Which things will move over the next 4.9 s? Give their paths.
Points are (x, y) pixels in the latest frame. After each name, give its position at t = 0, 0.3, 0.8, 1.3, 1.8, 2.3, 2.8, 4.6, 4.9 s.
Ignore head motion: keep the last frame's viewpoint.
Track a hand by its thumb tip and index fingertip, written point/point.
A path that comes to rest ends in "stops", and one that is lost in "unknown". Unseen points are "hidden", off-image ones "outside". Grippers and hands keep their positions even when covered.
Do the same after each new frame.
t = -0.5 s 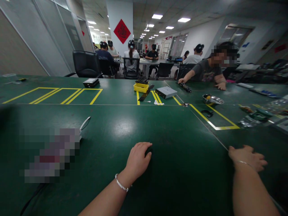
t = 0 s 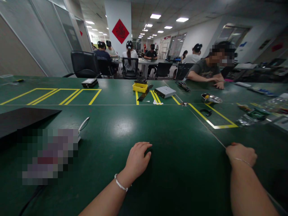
small red cap: (235, 145) (235, 145) (235, 145) (197, 140) (161, 135) (152, 144) hidden hidden (247, 153)
small dark metal connector: hidden hidden hidden (143, 143) (144, 142) (148, 143) (147, 145) hidden (243, 152)
left hand: (149, 152)/(153, 145) (150, 149)/(151, 143) (146, 142)/(149, 142) (142, 140)/(147, 140) (146, 144)/(145, 138) (147, 144)/(146, 143) (148, 148)/(148, 144) (145, 148)/(148, 144) (147, 148)/(149, 140)
right hand: (227, 144)/(226, 143) (186, 135)/(183, 131) (184, 134)/(183, 127) unknown

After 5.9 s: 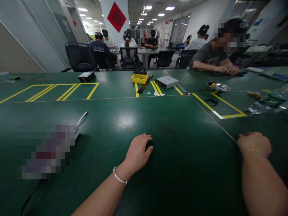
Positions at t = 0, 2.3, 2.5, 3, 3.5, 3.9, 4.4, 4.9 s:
small red cap: hidden hidden hidden (158, 140) (159, 140) (156, 140) (152, 140) (148, 139)
left hand: (151, 147)/(153, 139) (151, 143)/(152, 138) (152, 145)/(153, 141) (152, 143)/(155, 139) (153, 148)/(154, 142) (153, 143)/(155, 142) (152, 142)/(154, 140) (148, 139)/(151, 138)

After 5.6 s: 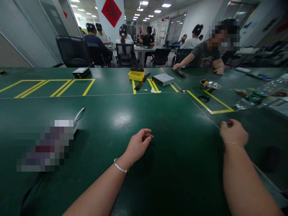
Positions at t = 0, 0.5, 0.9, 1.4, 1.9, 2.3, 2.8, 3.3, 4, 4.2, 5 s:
small red cap: (231, 123) (232, 127) (233, 132) (233, 132) (233, 132) (233, 132) (233, 132) (233, 132) hidden hidden (151, 132)
small dark metal connector: (228, 124) (229, 127) (230, 132) hidden hidden hidden hidden hidden hidden hidden (148, 132)
left hand: (149, 138)/(152, 132) (149, 138)/(152, 132) (153, 142)/(153, 129) (152, 143)/(155, 135) (153, 143)/(156, 138) (153, 143)/(156, 138) (153, 142)/(156, 138) (152, 135)/(153, 134) (148, 132)/(149, 133) (148, 132)/(149, 133) (147, 130)/(149, 129)
right hand: (222, 122)/(228, 120) (214, 123)/(225, 119) (151, 137)/(148, 126) (220, 127)/(225, 128) (221, 127)/(224, 130) (222, 127)/(224, 127) (218, 121)/(218, 120) (150, 138)/(143, 134) (208, 123)/(213, 122) unknown

